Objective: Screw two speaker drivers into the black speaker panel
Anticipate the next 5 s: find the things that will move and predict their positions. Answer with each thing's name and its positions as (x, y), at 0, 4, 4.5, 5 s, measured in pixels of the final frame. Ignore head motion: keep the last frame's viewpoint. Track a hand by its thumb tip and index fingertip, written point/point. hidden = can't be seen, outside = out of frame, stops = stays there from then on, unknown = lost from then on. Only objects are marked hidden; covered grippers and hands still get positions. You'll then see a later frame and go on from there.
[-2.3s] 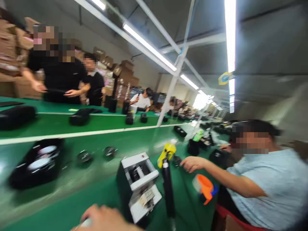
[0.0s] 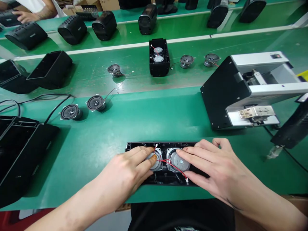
round speaker driver with red wire: (154, 160) (187, 153) stops
round speaker driver with red wire: (179, 160) (209, 159) stops
black electric screwdriver: (294, 128) hidden hidden outside
left hand: (153, 168)/(158, 160) (177, 168)/(202, 154) (180, 167)/(205, 152) (187, 171)/(205, 154)

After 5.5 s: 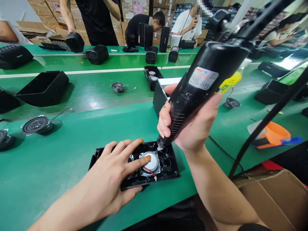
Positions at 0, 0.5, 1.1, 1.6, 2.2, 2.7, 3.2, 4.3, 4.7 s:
black electric screwdriver: (197, 87) (188, 93) (175, 104) (177, 101) (279, 44) (263, 67) hidden (123, 115) (125, 115)
left hand: (135, 181)/(151, 160) (135, 179)/(152, 159) (131, 179)/(150, 157) (130, 180)/(150, 158) (131, 182)/(150, 167) (122, 190)/(151, 167) (134, 190)/(150, 164) stops
right hand: (223, 83)/(165, 92) (218, 84)/(162, 92) (198, 103)/(148, 110) (203, 97)/(152, 101) unknown

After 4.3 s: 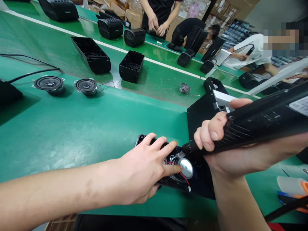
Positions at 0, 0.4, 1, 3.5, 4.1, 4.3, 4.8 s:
black electric screwdriver: (255, 122) (252, 122) (254, 125) hidden outside outside hidden
left hand: (159, 185)/(183, 167) (158, 186)/(182, 167) (159, 186)/(183, 166) (177, 195)/(189, 170) (156, 175)/(166, 164) unknown

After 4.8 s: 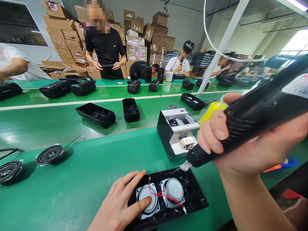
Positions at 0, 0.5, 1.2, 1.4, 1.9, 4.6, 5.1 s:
black electric screwdriver: (250, 117) (175, 133) (168, 137) (166, 138) (166, 138) (236, 112) (253, 122)
left hand: (140, 216)/(151, 198) (144, 228)/(153, 201) stops

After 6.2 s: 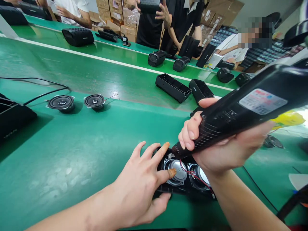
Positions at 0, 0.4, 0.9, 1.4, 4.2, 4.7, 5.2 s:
black electric screwdriver: (236, 116) (236, 114) (228, 115) (226, 124) outside outside outside
left hand: (169, 194)/(176, 174) (168, 195)/(177, 173) (167, 196)/(177, 174) (170, 196)/(176, 174) (199, 200)/(209, 178) stops
right hand: (301, 111)/(202, 103) (307, 111)/(201, 104) (286, 117)/(193, 108) (269, 135)/(186, 121) outside outside outside

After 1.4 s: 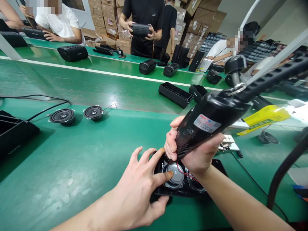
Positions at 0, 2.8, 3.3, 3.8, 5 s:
black electric screwdriver: (202, 127) outside outside outside hidden
left hand: (169, 199)/(174, 176) (198, 201)/(206, 178) (197, 199)/(206, 178) (199, 200)/(206, 179) (211, 207)/(212, 180)
right hand: (229, 133)/(173, 126) outside outside outside unknown

